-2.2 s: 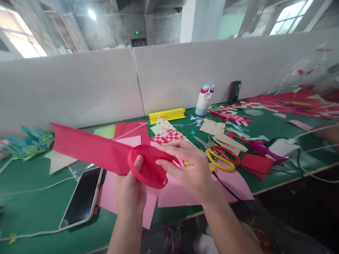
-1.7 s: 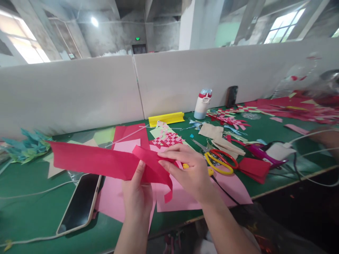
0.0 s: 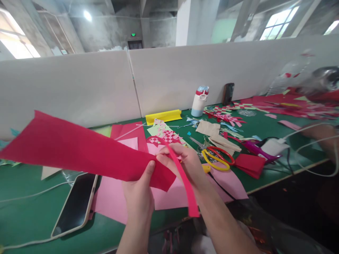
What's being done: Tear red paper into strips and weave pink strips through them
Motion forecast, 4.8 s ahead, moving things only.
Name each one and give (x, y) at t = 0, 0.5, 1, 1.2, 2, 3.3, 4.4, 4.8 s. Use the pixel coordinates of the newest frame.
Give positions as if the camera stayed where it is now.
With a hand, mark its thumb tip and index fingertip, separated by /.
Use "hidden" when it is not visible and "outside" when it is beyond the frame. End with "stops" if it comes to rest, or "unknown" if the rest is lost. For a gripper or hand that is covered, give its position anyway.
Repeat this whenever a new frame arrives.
wide red paper sheet: (101, 154) (126, 149) (118, 146) (113, 145) (110, 144) (106, 144) (108, 145) (114, 139)
narrow red paper strip: (186, 183) (170, 173) (172, 182) (185, 192) (191, 186) (184, 191) (181, 187) (179, 185)
left hand: (153, 158)/(141, 154) (156, 164)/(147, 157) (157, 166)/(144, 155) (157, 165)/(142, 154) (156, 164)/(140, 155) (150, 160)/(134, 154) (147, 160)/(132, 154) (145, 158)/(135, 153)
right hand: (159, 155)/(157, 156) (161, 165)/(160, 161) (161, 172)/(162, 163) (159, 172)/(162, 164) (160, 174)/(161, 168) (161, 172)/(162, 170) (158, 174)/(159, 170) (158, 167)/(157, 163)

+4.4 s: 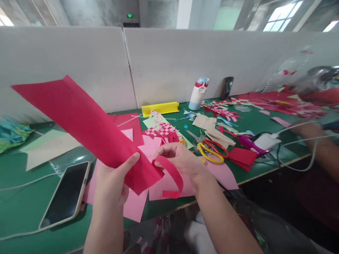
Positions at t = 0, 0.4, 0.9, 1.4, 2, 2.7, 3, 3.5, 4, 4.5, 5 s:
wide red paper sheet: (98, 134) (106, 127) (125, 126) (119, 119) (112, 114) (113, 117) (110, 116) (110, 118) (115, 123) (143, 148) (142, 159)
narrow red paper strip: (177, 179) (175, 177) (170, 181) (175, 178) (162, 189) (172, 186) (162, 189) (173, 188) (172, 188) (173, 181) (163, 198)
left hand: (142, 151)/(126, 145) (140, 149)/(129, 143) (151, 153)/(140, 145) (152, 153)/(139, 145) (150, 151)/(136, 143) (149, 151)/(133, 141) (149, 152)/(133, 144) (147, 151)/(132, 145) (145, 150)/(132, 144) (139, 169)/(133, 164) (147, 162)/(145, 160)
right hand: (154, 165)/(154, 162) (154, 159)/(152, 154) (149, 159)/(150, 152) (152, 158)/(154, 152) (153, 157)/(154, 153) (154, 160)/(155, 156) (154, 163)/(153, 157) (154, 164)/(154, 160) (154, 160)/(153, 157) (160, 153)/(156, 152) (153, 159)/(150, 161)

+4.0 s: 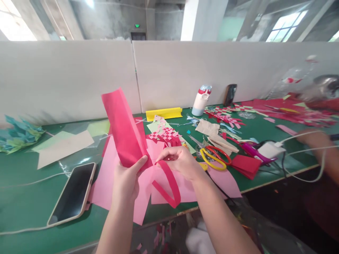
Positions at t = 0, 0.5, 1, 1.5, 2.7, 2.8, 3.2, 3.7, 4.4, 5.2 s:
wide red paper sheet: (125, 129) (148, 152) (147, 159) stops
narrow red paper strip: (175, 192) (176, 186) (165, 202) (157, 204) (164, 159) (165, 160) (158, 180) (159, 178) (156, 183) (155, 187)
left hand: (149, 154)/(137, 148) (143, 172)/(137, 167) (151, 165)/(149, 164) (150, 166)/(153, 171) (136, 176)/(139, 186) (135, 177)/(137, 184) (139, 166)/(137, 169) (144, 167)/(146, 171) (145, 169)/(148, 177) (151, 168)/(149, 178)
right hand: (158, 164)/(157, 161) (164, 157)/(160, 156) (157, 163)/(154, 165) (152, 160)/(148, 157) (197, 135)/(195, 136) (198, 134)/(196, 135) (162, 161)/(160, 156) (143, 164)/(146, 163) (143, 166)/(143, 166) (145, 161)/(147, 161)

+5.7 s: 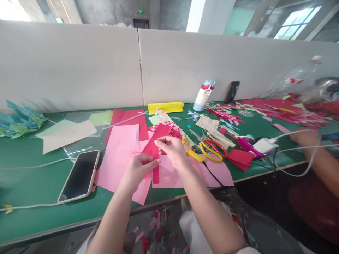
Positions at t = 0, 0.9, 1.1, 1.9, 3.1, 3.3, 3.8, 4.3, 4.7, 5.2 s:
narrow red paper strip: (156, 168) (159, 161) (159, 161) (159, 169) (132, 163) (132, 163) (155, 169) (158, 159) (157, 160) (156, 166)
left hand: (161, 159)/(153, 169) (164, 156)/(166, 162) (164, 157)/(165, 163) (155, 149)/(156, 153) (121, 152)/(116, 160) (120, 153)/(115, 159) (132, 151)/(127, 158) (154, 157)/(148, 167) (141, 145)/(150, 147) (155, 150)/(153, 153)
right hand: (155, 140)/(157, 142) (162, 136)/(163, 138) (163, 135)/(163, 138) (171, 133)/(173, 133) (167, 138)/(164, 137) (154, 164)/(151, 155) (148, 167)/(146, 167) (155, 150)/(157, 150) (152, 152)/(156, 154) (155, 146)/(153, 144)

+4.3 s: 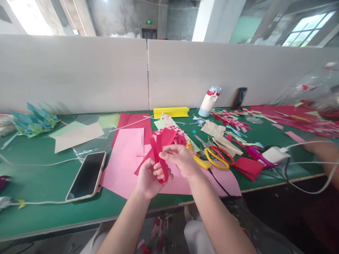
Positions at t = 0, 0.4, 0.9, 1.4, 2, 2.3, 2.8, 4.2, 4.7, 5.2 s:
wide red paper sheet: (160, 146) (160, 146) (160, 146) (160, 146) (160, 146) (160, 146) (160, 146) (160, 146) (167, 148) (176, 153)
narrow red paper strip: (163, 164) (161, 164) (162, 170) (165, 174) (165, 173) (168, 173) (172, 159) (188, 153) (175, 143) (175, 143)
left hand: (159, 161)/(153, 170) (147, 148)/(155, 151) (160, 154)/(158, 157) (163, 157)/(160, 158) (164, 158)/(161, 159) (168, 160)/(165, 165) (175, 167)/(173, 175) (166, 162)/(165, 165) (156, 160)/(152, 155) (159, 157)/(157, 162)
right hand: (160, 154)/(162, 155) (157, 156)/(161, 158) (160, 150)/(158, 148) (161, 151)/(160, 152) (161, 151)/(160, 152) (163, 147)/(163, 149) (174, 137)/(174, 140) (190, 134)/(189, 137) (189, 137)/(190, 134) unknown

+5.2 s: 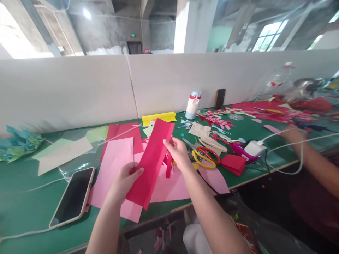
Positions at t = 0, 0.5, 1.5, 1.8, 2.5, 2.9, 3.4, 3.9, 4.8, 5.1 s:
wide red paper sheet: (151, 162) (137, 217) (113, 198) (113, 196) (119, 195) (121, 194) (121, 193) stops
left hand: (145, 167)/(144, 171) (125, 165)/(122, 162) (135, 168)/(134, 172) (136, 168)/(135, 171) (138, 168)/(137, 172) (138, 170)/(138, 173) (137, 170)/(137, 173) (140, 168)/(138, 172) (138, 166)/(138, 171) (137, 166)/(137, 171)

